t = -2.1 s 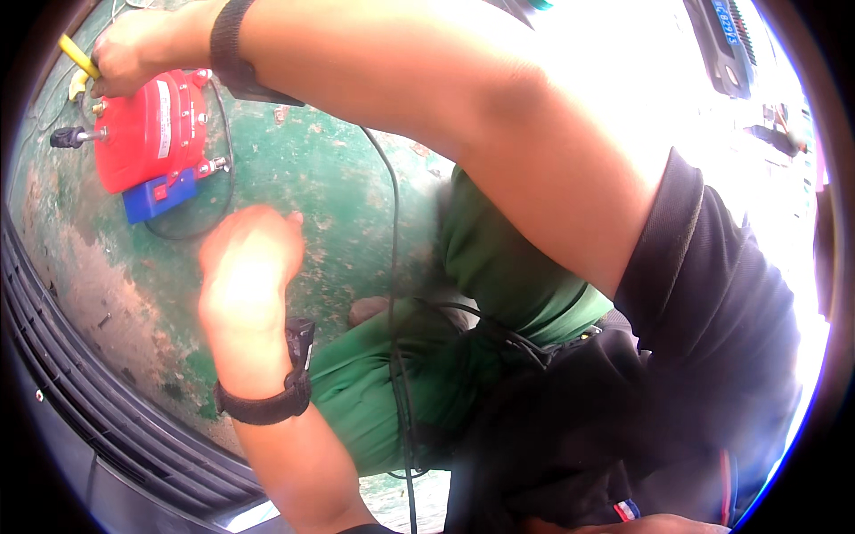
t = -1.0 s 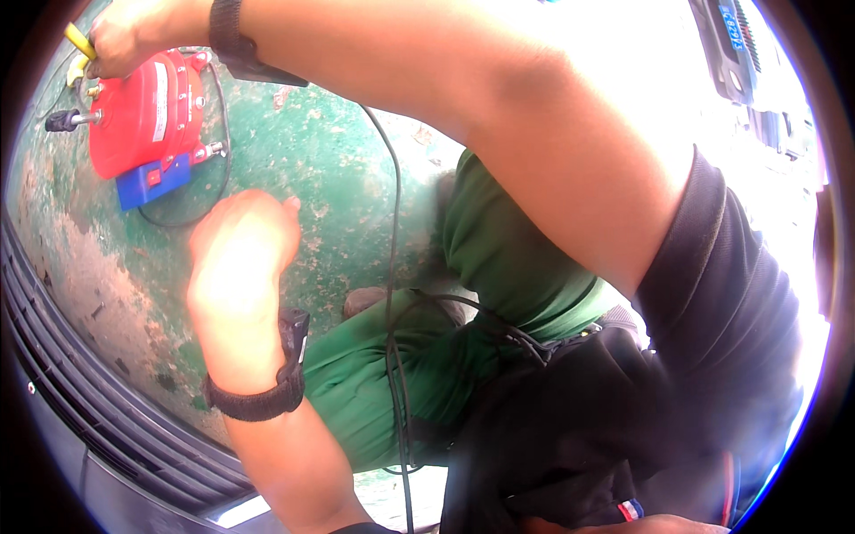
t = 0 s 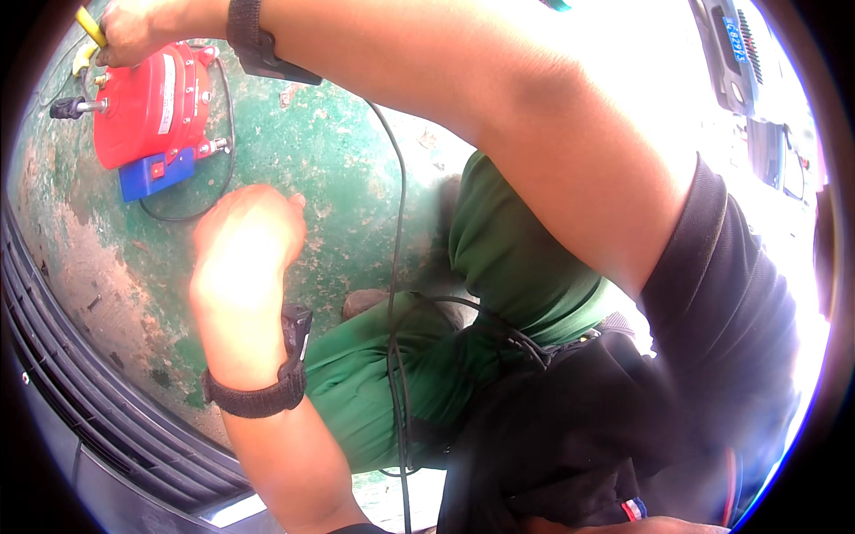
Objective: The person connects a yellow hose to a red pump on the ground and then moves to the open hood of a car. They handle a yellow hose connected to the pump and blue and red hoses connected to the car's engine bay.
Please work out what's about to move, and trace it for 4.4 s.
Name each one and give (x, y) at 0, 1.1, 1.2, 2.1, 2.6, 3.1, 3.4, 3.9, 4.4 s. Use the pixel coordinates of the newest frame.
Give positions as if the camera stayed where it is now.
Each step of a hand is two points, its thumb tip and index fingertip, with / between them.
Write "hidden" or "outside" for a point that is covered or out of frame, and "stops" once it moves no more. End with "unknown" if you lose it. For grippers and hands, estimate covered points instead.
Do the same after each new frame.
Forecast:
left hand: (280, 230)/(260, 227) (282, 224)/(257, 224) (283, 223)/(256, 223) (308, 218)/(270, 225) (306, 206)/(270, 212) (299, 204)/(264, 210) (295, 205)/(260, 209) (294, 218)/(258, 221) (294, 215)/(260, 216)

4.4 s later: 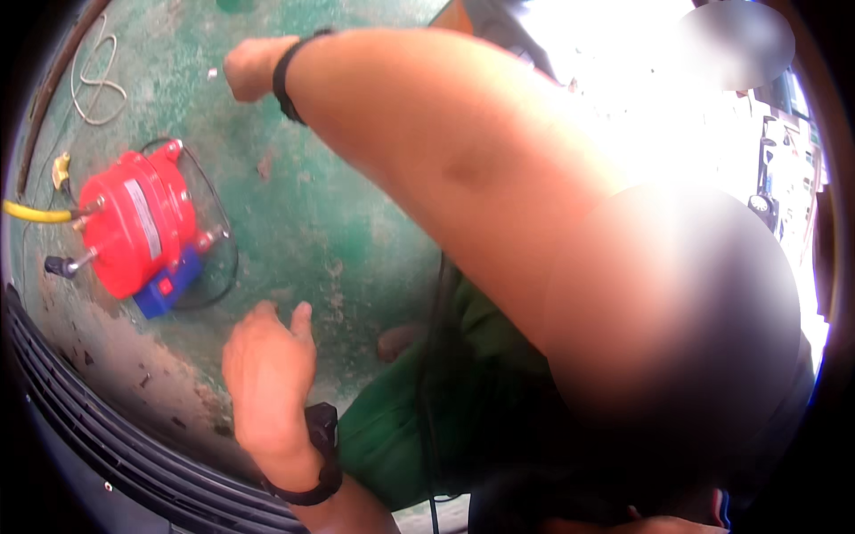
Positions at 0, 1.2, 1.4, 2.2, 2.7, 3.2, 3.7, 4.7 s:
small black cap: hidden (253, 62) (238, 61) (221, 72) (211, 92) (211, 83) stops
left hand: (299, 312)/(269, 314) (304, 266)/(306, 253) (306, 267)/(305, 253) (306, 272)/(302, 255) (296, 283)/(296, 269) (292, 275)/(293, 266) (285, 284)/(289, 285) (290, 262)/(282, 278)
right hand: (245, 85)/(245, 83) (258, 65)/(267, 62) (241, 67)/(249, 65) (221, 79)/(226, 78) (214, 95)/(222, 94) (216, 84)/(225, 85) (215, 83)/(218, 83) (211, 86)/(215, 85)

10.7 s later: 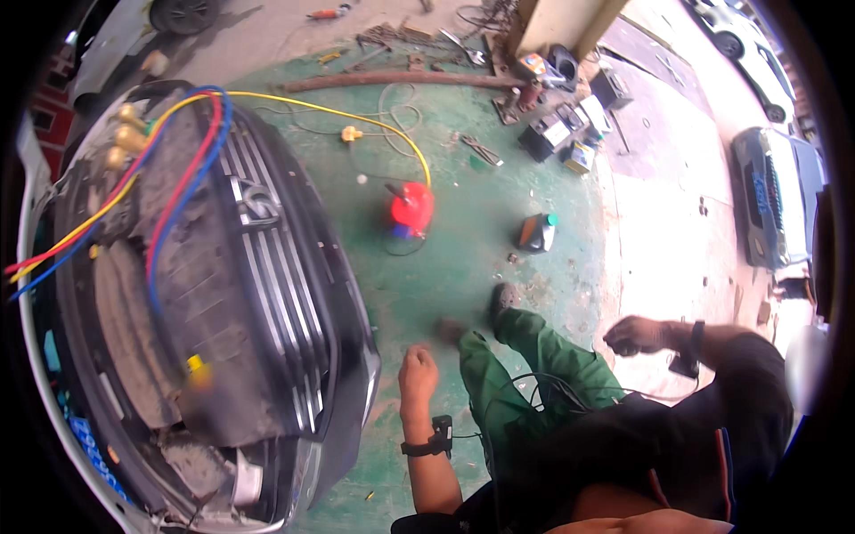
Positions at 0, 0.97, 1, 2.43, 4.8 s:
small black cap: (623, 347) (592, 321) (591, 319) (395, 196) hidden
left hand: (422, 348)/(425, 346) (415, 452)/(411, 453) (415, 454)/(412, 455) (263, 486)/(265, 484) (268, 479)/(268, 481)
right hand: (607, 337)/(612, 346) (586, 350)/(581, 343) (587, 349)/(580, 341) (382, 225)/(400, 225) (189, 307)/(183, 300)

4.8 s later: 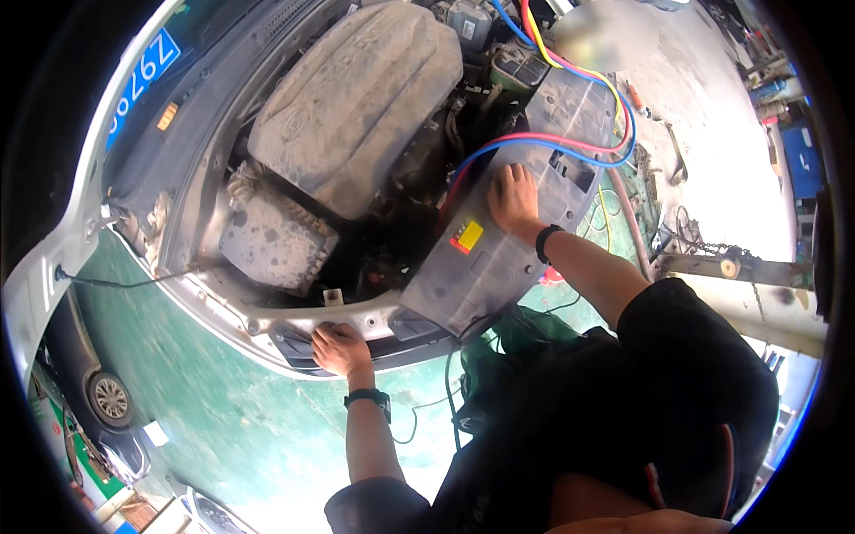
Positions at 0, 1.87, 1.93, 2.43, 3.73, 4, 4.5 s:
left hand: (333, 328)/(329, 329) (340, 323)/(333, 327) (340, 323)/(333, 327) (340, 323)/(335, 326) (347, 325)/(339, 326) (384, 421)/(377, 426) (555, 445)/(563, 440)
right hand: (495, 183)/(499, 174) (497, 182)/(501, 172) (497, 182)/(501, 173) (498, 181)/(501, 173) (494, 173)/(500, 165) (488, 167)/(495, 158) (469, 148)/(477, 132)

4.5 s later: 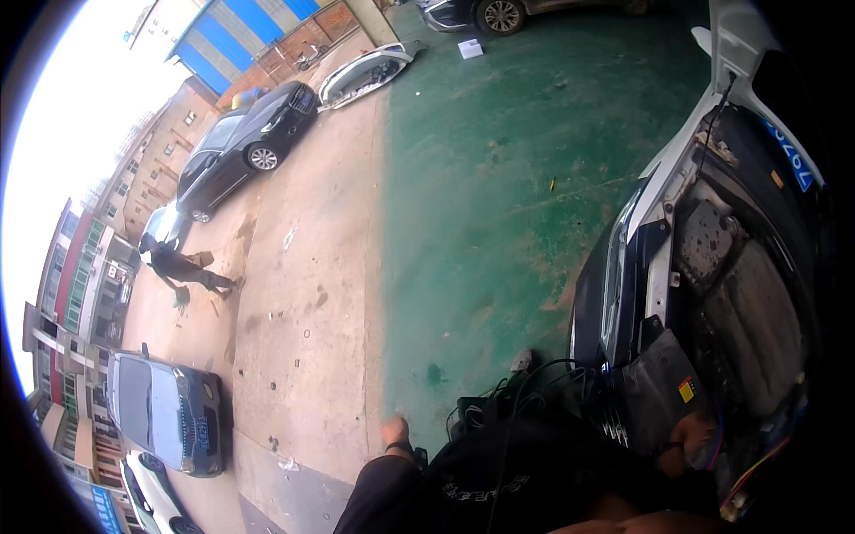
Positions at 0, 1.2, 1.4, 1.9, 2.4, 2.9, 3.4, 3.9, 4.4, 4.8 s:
left hand: (398, 415)/(394, 423) (385, 431)/(383, 440) (379, 432)/(377, 443) (374, 439)/(372, 448) (376, 447)/(377, 453) (378, 445)/(374, 449) (377, 423)/(372, 424) (381, 411)/(372, 416) (378, 391)/(372, 395) (358, 319)/(358, 324)
right hand: (704, 415)/(711, 423) (714, 392)/(724, 399) (713, 389)/(723, 395) (712, 381)/(722, 387) (712, 383)/(723, 388) (711, 410)/(714, 418) (707, 413)/(710, 423) (705, 414)/(708, 421) stops

